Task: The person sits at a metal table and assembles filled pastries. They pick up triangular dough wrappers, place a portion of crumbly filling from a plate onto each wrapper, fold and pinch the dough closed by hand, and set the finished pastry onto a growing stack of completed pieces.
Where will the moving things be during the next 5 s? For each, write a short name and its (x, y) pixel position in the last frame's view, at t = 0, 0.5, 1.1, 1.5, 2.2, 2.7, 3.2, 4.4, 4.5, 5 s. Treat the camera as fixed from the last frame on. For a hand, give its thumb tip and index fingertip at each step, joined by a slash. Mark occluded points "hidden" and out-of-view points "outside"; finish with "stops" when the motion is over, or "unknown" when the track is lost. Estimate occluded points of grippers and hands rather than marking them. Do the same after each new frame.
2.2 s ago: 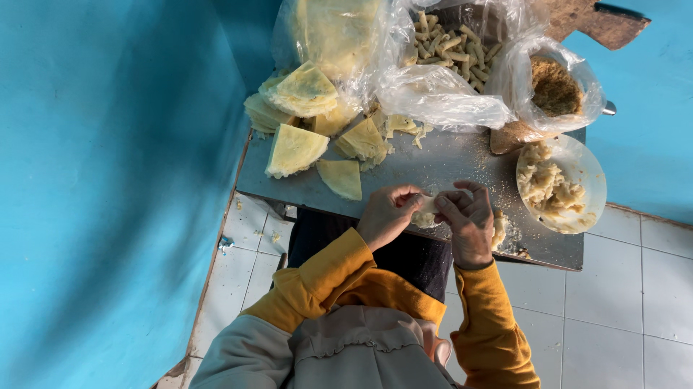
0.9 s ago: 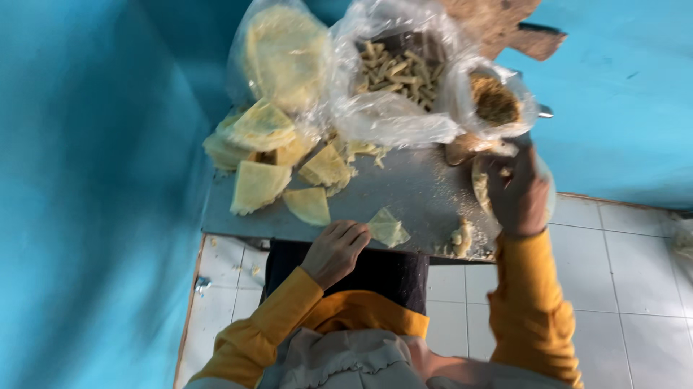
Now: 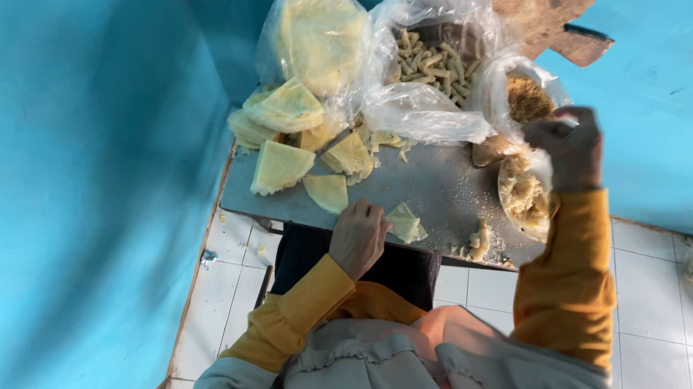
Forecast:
left hand: (389, 226)/(378, 219) (383, 225)/(380, 218) (386, 227)/(388, 214) (388, 227)/(396, 218) (389, 234)/(402, 226) (393, 227)/(398, 219) (399, 239)/(396, 229) (395, 217)/(395, 215) (393, 219)/(395, 214) (387, 218)/(393, 213)
right hand: (527, 117)/(553, 102) (402, 224)/(407, 208) (428, 229)/(435, 204) (432, 230)/(431, 200) (416, 228)/(433, 192) (412, 238)/(415, 201) (415, 227)/(411, 195) (409, 219)/(410, 174) (410, 216)/(411, 180) (415, 218)/(417, 177)

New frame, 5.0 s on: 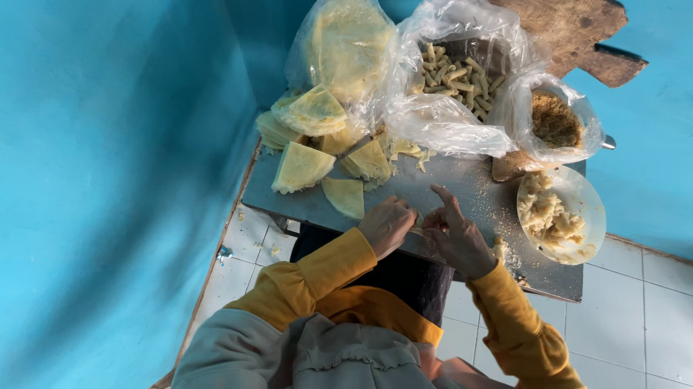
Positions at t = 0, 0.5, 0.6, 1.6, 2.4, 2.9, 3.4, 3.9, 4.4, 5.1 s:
small stack of triangular wrappers: (344, 197) (344, 197) (344, 197) (344, 197) (374, 190) (347, 196) stops
thin triangular dough wrapper: (418, 225) (419, 222) (420, 221) (483, 79) hidden hidden hidden hidden hidden hidden
thin triangular dough wrapper: hidden hidden hidden hidden (379, 191) (461, 185) (421, 233) stops
left hand: (401, 227)/(407, 223) (406, 241)/(402, 232) (403, 251)/(398, 231) (356, 228)/(347, 195) (377, 200)/(380, 190) (342, 201)/(329, 176) (399, 255)/(400, 242) (394, 255)/(398, 238) (400, 255)/(405, 241) (404, 256)/(408, 243)
right hand: (429, 230)/(433, 189) (424, 232)/(429, 206) (426, 242)/(431, 209) (513, 117)/(520, 84) (391, 205)/(404, 172) (465, 200)/(485, 174) (522, 274)/(517, 248) (520, 280)/(499, 248) (438, 244)/(425, 219) (449, 262)/(435, 248)

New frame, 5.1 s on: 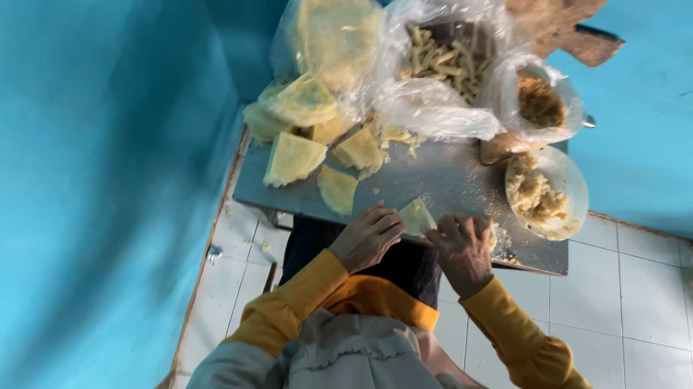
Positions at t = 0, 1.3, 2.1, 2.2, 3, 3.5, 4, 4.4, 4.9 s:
left hand: (398, 241)/(402, 229) (395, 228)/(386, 220) (402, 224)/(404, 218) (401, 229)/(409, 217) (404, 236)/(410, 225) (409, 226)/(412, 216) (407, 210)/(405, 210) (401, 221)/(401, 214) (405, 229)/(403, 219)
right hand: (441, 244)/(428, 232) (423, 207)/(429, 196) (441, 220)/(443, 204) (443, 221)/(444, 201) (440, 224)/(437, 201) (420, 221)/(422, 186) (426, 214)/(428, 177) (423, 219)/(427, 192) (424, 215)/(424, 192)

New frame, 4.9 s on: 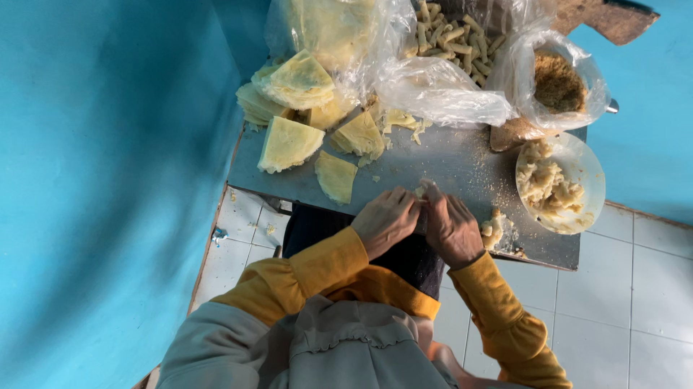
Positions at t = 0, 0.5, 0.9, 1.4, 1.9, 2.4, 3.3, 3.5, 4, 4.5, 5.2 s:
small stack of triangular wrappers: (336, 176) (336, 176) (336, 176) (359, 180) (378, 187) (353, 180) (337, 180) stops
thin triangular dough wrapper: (420, 196) (421, 187) (473, 60) hidden hidden hidden hidden hidden hidden hidden hidden
thin triangular dough wrapper: hidden hidden hidden hidden (381, 189) (392, 184) (412, 211) stops
left hand: (408, 218)/(406, 208) (402, 185)/(394, 150) (328, 191)/(330, 166) (353, 181)/(346, 164) (372, 187)/(370, 166) (345, 174)/(349, 160) (391, 232)/(393, 218) (386, 229)/(390, 219) (387, 228)/(396, 218) (391, 231)/(402, 218) (395, 228)/(401, 217)
right hand: (428, 205)/(429, 181) (434, 190)/(437, 155) (501, 95)/(503, 64) (376, 173)/(385, 142) (387, 188)/(397, 158) (412, 180)/(419, 155) (532, 245)/(511, 220) (517, 249)/(495, 217) (506, 241)/(479, 217) (438, 209)/(429, 188) (444, 208)/(426, 193)

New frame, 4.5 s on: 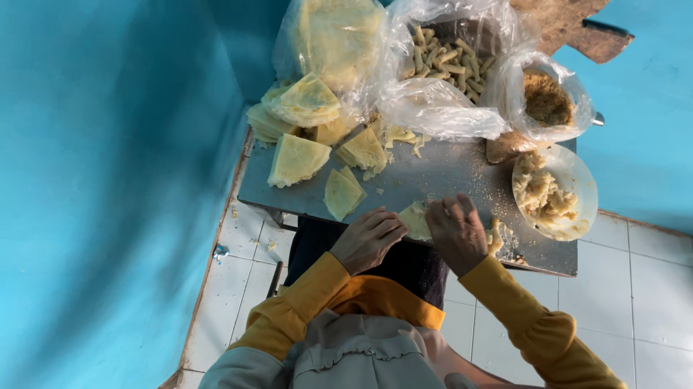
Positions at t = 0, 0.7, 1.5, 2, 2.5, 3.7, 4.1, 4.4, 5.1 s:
left hand: (394, 242)/(404, 229) (397, 239)/(403, 228) (392, 242)/(399, 231) (392, 228)/(383, 217) (394, 227)/(388, 223) (404, 236)/(414, 226) (408, 229)/(413, 221) (404, 227)/(410, 219) (407, 219)/(409, 212)
right hand: (438, 220)/(429, 200) (444, 219)/(426, 204) (519, 107)/(527, 89) (531, 126)/(545, 104) (425, 234)/(419, 217) (446, 233)/(445, 193) (421, 235)/(430, 197) (422, 219)/(426, 180) (425, 218)/(431, 187)

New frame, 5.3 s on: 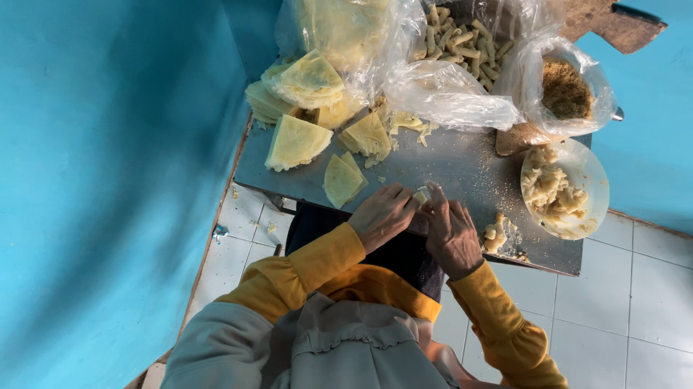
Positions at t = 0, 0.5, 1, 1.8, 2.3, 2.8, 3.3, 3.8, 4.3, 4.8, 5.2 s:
small stack of triangular wrappers: (343, 179) (343, 179) (343, 179) (356, 180) (357, 183) (347, 181) stops
thin triangular dough wrapper: hidden hidden hidden (363, 180) (436, 171) (413, 218) (413, 218) (434, 172) (414, 204) stops
left hand: (406, 214)/(408, 206) (406, 226)/(406, 211) (361, 192)/(367, 160) (341, 178)/(346, 164) (354, 189)/(358, 174) (395, 230)/(400, 217) (400, 226)/(398, 222) (414, 191)/(423, 184) (396, 219)/(396, 213) (396, 214)/(395, 206) (395, 215)/(391, 210)
right hand: (426, 212)/(436, 182) (425, 215)/(431, 189) (434, 190)/(438, 162) (374, 182)/(389, 145) (439, 194)/(449, 164) (457, 218)/(435, 192) (440, 221)/(430, 201) (453, 186)/(458, 175) (542, 78)/(571, 47) (549, 72)/(587, 44) (471, 179)/(467, 144)

